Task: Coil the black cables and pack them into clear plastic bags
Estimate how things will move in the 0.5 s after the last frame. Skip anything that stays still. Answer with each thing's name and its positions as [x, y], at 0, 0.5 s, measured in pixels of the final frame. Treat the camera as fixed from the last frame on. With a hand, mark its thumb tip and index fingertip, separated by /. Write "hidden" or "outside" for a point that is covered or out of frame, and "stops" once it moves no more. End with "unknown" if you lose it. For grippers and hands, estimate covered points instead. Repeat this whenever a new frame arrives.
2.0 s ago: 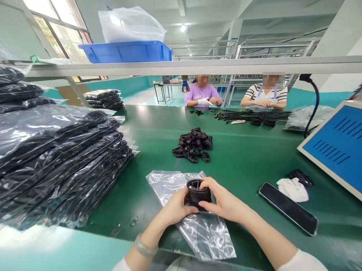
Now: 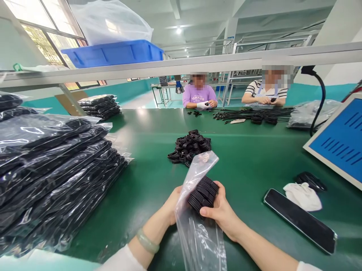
clear plastic bag: [199, 218] [174, 214]
stack of coiled black cables: [203, 195] [203, 186]
right hand: [202, 208]/[213, 182] [198, 197]/[213, 180]

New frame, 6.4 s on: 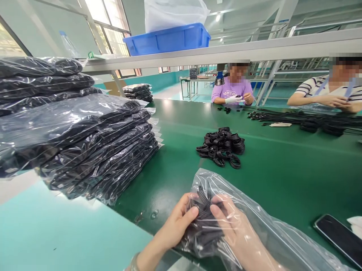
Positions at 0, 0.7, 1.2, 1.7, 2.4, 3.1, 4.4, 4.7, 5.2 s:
clear plastic bag: [249, 226] [246, 235] [244, 232] [234, 229] [235, 225] [235, 223] [238, 223] [238, 225] [239, 229]
stack of coiled black cables: [205, 222] [201, 235] [197, 237] [193, 232] [189, 227] [193, 229] [187, 222] stops
left hand: [197, 207]/[202, 200] [190, 199]/[196, 198] [200, 186]/[208, 197] [188, 184]/[199, 183] [185, 270]/[173, 223] [191, 248]/[183, 215] [179, 221]/[176, 212] [174, 227]/[171, 244] [173, 231]/[169, 239]
right hand: [211, 210]/[209, 201] [212, 223]/[204, 205] unknown

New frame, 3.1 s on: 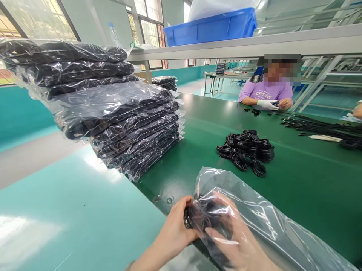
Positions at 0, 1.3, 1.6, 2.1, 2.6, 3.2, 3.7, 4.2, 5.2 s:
clear plastic bag: [255, 226] [259, 227] [258, 229] [257, 233] [255, 233] [252, 226] [249, 226] [253, 227] [252, 228]
stack of coiled black cables: [206, 218] [202, 211] [202, 211] [202, 213] [202, 213] [200, 210] [199, 212] [200, 212] [199, 216]
left hand: [203, 235]/[198, 203] [195, 208]/[191, 200] [190, 212]/[184, 225] [189, 215]/[183, 221] [214, 253]/[214, 262] [235, 265]/outside unknown

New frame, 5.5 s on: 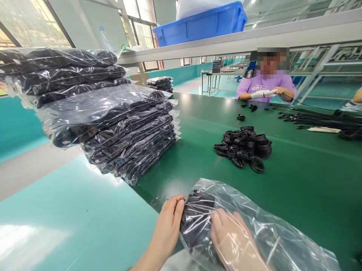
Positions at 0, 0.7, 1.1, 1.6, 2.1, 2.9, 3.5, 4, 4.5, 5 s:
clear plastic bag: [249, 226] [251, 227] [266, 227] [274, 232] [276, 231] [278, 239] [314, 264] [308, 233] [292, 203] [279, 179]
stack of coiled black cables: [197, 217] [197, 217] [212, 215] [209, 214] [218, 203] [231, 210] [227, 219] [228, 199] [228, 168] [228, 168]
left hand: [182, 201]/[186, 199] [198, 245]/[186, 209] [202, 199]/[195, 184] [221, 175]/[215, 171] [215, 167]/[206, 160] [215, 171]/[206, 178] [213, 168]/[204, 165] [217, 159]/[208, 163] [223, 153]/[216, 153] [240, 149]/[238, 159]

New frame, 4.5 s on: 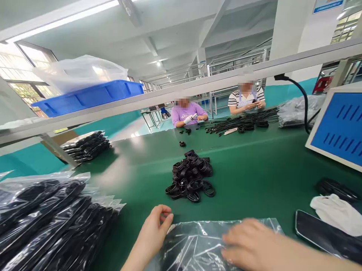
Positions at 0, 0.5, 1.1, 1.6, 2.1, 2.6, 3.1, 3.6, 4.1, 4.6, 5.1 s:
coiled black cable: [193, 195] [191, 194] [203, 226] [203, 232] [200, 241] [203, 233] [204, 228] [206, 235] [203, 234] [211, 248] [210, 257]
coiled black cable: [208, 189] [208, 189] [208, 189] [208, 189] [208, 189] [208, 189] [208, 189] [208, 189] [208, 189] [210, 190] [204, 219]
left hand: [177, 215]/[173, 215] [188, 203]/[194, 211] [212, 252]/[211, 216] [211, 243]/[209, 215] [198, 256]/[208, 226] [215, 251]/[207, 211] [202, 224]/[207, 201] [209, 238]/[210, 211] [209, 252]/[210, 213] [213, 265]/[212, 229] [200, 232]/[207, 219]

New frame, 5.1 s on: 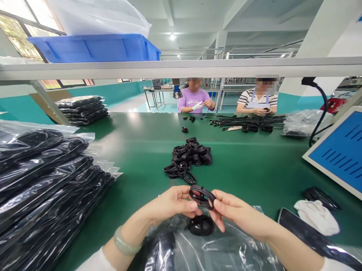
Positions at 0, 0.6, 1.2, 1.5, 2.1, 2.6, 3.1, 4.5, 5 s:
coiled black cable: [203, 197] [204, 206] [200, 206] [197, 204] [199, 208] [202, 219] [204, 225] stops
coiled black cable: [189, 178] [189, 178] [189, 178] [189, 178] [189, 178] [189, 178] [190, 179] [202, 205] [202, 203]
left hand: [200, 206]/[205, 198] [202, 203]/[203, 205] [211, 224]/[208, 194] [205, 225]/[206, 191] [203, 225]/[207, 189] [200, 235]/[211, 213] [206, 251]/[210, 210] [212, 213]/[208, 188] [210, 209]/[209, 196]
right hand: [211, 202]/[212, 212] [213, 192]/[204, 197] [211, 213]/[212, 223] [212, 207]/[217, 218] [212, 189]/[209, 192] [217, 195]/[215, 199] [197, 185]/[193, 183] [207, 207]/[205, 207] [208, 204]/[206, 211]

